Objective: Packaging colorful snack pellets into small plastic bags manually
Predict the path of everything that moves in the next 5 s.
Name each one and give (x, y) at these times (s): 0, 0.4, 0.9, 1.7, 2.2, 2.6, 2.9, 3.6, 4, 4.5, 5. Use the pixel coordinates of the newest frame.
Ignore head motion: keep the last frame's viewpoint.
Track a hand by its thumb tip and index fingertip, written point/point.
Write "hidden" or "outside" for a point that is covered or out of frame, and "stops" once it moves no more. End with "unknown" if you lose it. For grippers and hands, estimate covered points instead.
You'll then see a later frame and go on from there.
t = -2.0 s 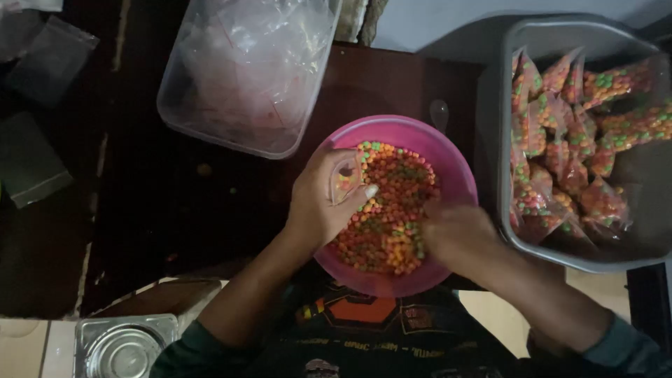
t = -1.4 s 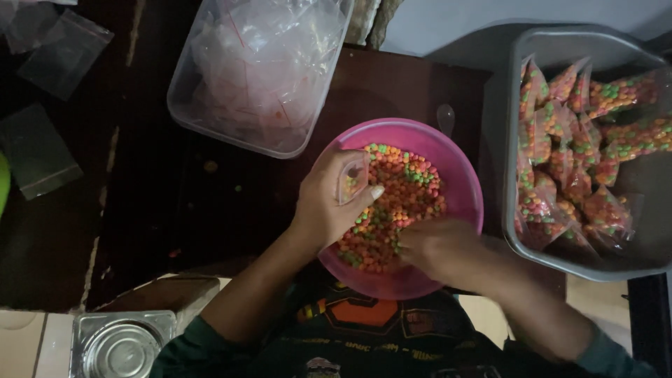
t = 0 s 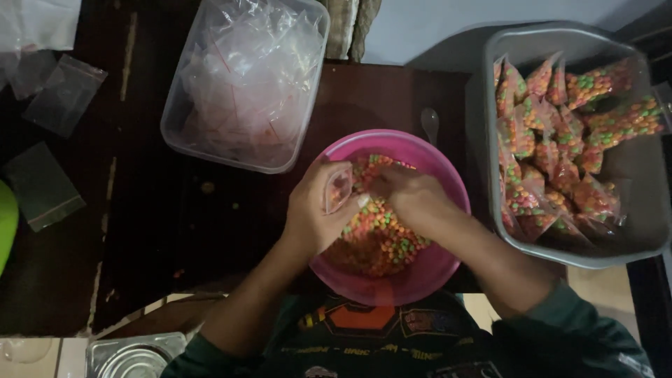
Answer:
small clear zip bag of pellets: (337, 189) (335, 192) (345, 190) (370, 204) (350, 190) (347, 189) (354, 193) (352, 190) (350, 193) (365, 209) (351, 189)
clear plastic spoon: hidden hidden hidden hidden (382, 183) (382, 216) (397, 192) (385, 176) (383, 219) (378, 199) (379, 216)
left hand: (369, 198)/(351, 166) (368, 195)/(345, 165) (370, 198)/(354, 163) (366, 216)/(371, 177) (374, 203)/(351, 166) (369, 203)/(349, 164) (363, 201)/(356, 172) (374, 200)/(362, 166) (364, 200)/(353, 167) (374, 214)/(370, 186) (370, 205)/(355, 167)
right hand: (379, 196)/(375, 191) (416, 204)/(412, 203) (388, 194)/(381, 186) (394, 191)/(387, 187) (402, 188)/(398, 185) (398, 201)/(394, 207) (433, 177)/(419, 184) (416, 179)/(415, 191) (399, 200)/(388, 201) (402, 197)/(390, 200) (395, 213)/(374, 203)

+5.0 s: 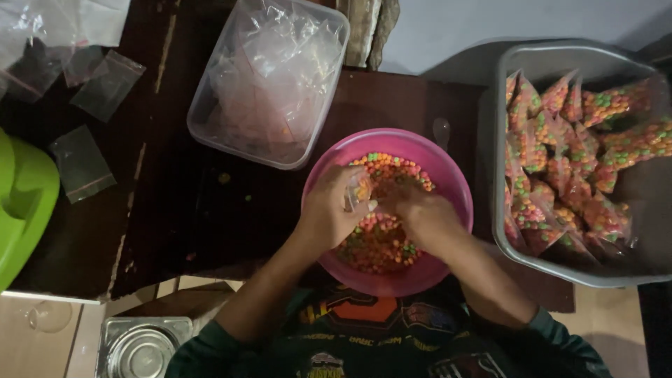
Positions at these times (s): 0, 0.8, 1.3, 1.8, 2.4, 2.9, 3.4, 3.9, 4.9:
small clear zip bag of pellets: (358, 190) (365, 200) (365, 197) (363, 194) (370, 203) (363, 191) stops
clear plastic spoon: (384, 218) (400, 202) (394, 182) (382, 229) (389, 194) (388, 177) (383, 228) (393, 222) (385, 193)
left hand: (376, 206)/(364, 169) (374, 210)/(368, 175) (382, 207)/(370, 183) (378, 205)/(366, 174) (378, 214)/(371, 181) (377, 203)/(363, 170) (380, 208)/(367, 173) stops
right hand: (400, 217)/(380, 206) (434, 185)/(416, 183) (424, 191)/(422, 194) (399, 209)/(391, 211) (425, 182)/(412, 181) (413, 181)/(404, 181) (395, 217)/(390, 216) (419, 199)/(409, 208) (409, 193)/(403, 187)

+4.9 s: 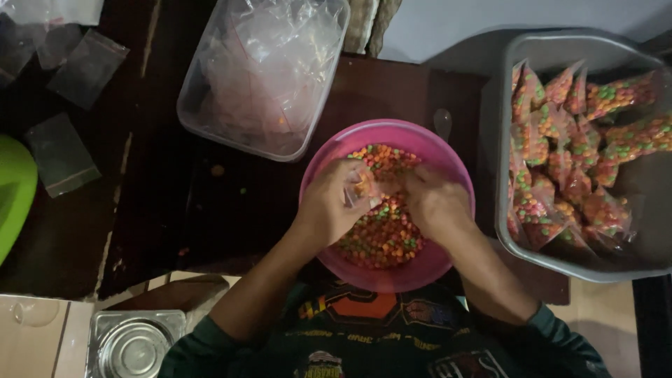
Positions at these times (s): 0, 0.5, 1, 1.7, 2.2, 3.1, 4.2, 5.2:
small clear zip bag of pellets: (361, 187) (361, 188) (372, 205) (360, 188) (367, 198) (371, 201) (359, 183) (373, 207)
clear plastic spoon: (385, 187) (383, 225) (384, 195) (379, 226) (395, 195) (388, 185) (387, 219) (384, 191)
left hand: (381, 202)/(368, 168) (381, 201)/(366, 166) (381, 218)/(376, 180) (379, 201)/(366, 165) (377, 205)/(373, 175) (386, 226)/(381, 180) (379, 199)/(363, 161) (387, 224)/(380, 186)
right hand: (410, 187)/(404, 182) (402, 205)/(398, 213) (407, 188)/(402, 197) (396, 210)/(392, 206) (422, 182)/(412, 188) (414, 190)/(405, 176) (411, 196)/(404, 207) (411, 196)/(392, 179)

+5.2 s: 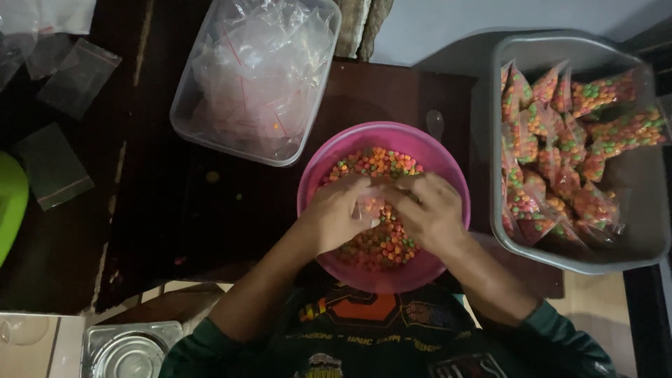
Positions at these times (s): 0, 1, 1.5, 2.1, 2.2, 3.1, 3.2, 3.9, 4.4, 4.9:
small clear zip bag of pellets: (369, 207) (358, 188) (369, 205) (357, 192) (358, 191) (362, 193) (365, 198) (364, 200) (350, 184) (343, 175)
clear plastic spoon: (379, 191) (371, 222) (392, 192) (386, 184) (380, 220) (391, 208) (391, 198) (378, 198) (395, 176) (378, 230)
left hand: (383, 224)/(374, 186) (376, 201)/(364, 168) (379, 220)/(371, 187) (373, 206)/(363, 171) (375, 205)/(362, 167) (376, 209)/(365, 171) (377, 212)/(367, 174) (379, 218)/(366, 175) (372, 198)/(366, 161) (368, 192)/(355, 157)
right hand: (406, 194)/(386, 178) (387, 204)/(386, 208) (425, 175)/(414, 173) (407, 192)/(395, 184) (399, 216)/(393, 215) (415, 187)/(405, 198) (418, 182)/(411, 187) (407, 199)/(390, 185) (433, 177)/(421, 180) (390, 218)/(382, 211)

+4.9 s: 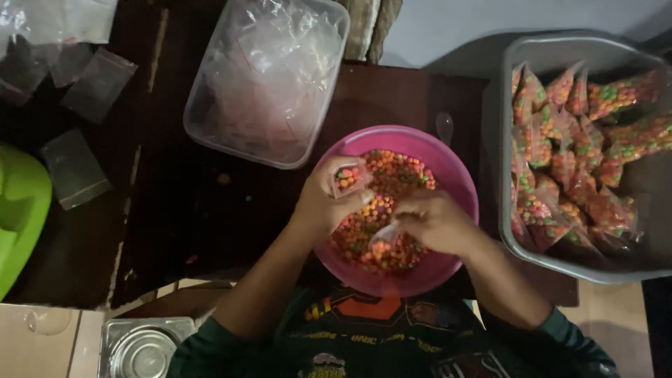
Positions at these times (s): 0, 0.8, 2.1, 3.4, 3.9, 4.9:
small clear zip bag of pellets: (350, 178) (373, 203) (390, 212) (467, 202) outside (586, 97)
clear plastic spoon: (384, 234) (386, 193) hidden (378, 212) stops
left hand: (375, 196)/(363, 161) (387, 224)/(384, 185) (384, 201)/(381, 199) (352, 205)/(347, 171) (359, 208)/(355, 184) (305, 156)/(291, 144)
right hand: (397, 222)/(389, 215) (425, 191)/(413, 192) (400, 199)/(403, 204) (488, 209)/(479, 208) outside (619, 91)/(623, 62)

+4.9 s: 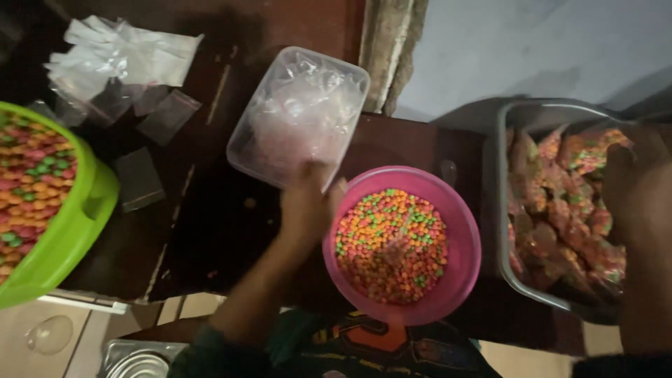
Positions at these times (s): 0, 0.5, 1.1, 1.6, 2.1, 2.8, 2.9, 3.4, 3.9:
small clear zip bag of pellets: (593, 150) (608, 150) stops
small clear zip bag: hidden hidden (372, 181) (404, 242) (400, 242) (410, 252) (409, 252) (391, 234) (373, 221)
left hand: (343, 182)/(331, 173) (318, 173)/(308, 153) (343, 187)/(345, 185) (404, 248)/(399, 235) (396, 238)/(394, 238) (403, 261)/(422, 227) (403, 260)/(416, 231) (403, 243)/(392, 216) (393, 232)/(378, 205)
right hand: (622, 146)/(624, 123) (425, 248)/(416, 238) (419, 245)/(419, 222) (411, 241)/(410, 233) (418, 235)/(413, 233) (393, 281)/(394, 275) (395, 286)/(392, 273) (419, 239)/(409, 232) (417, 233)/(409, 228)

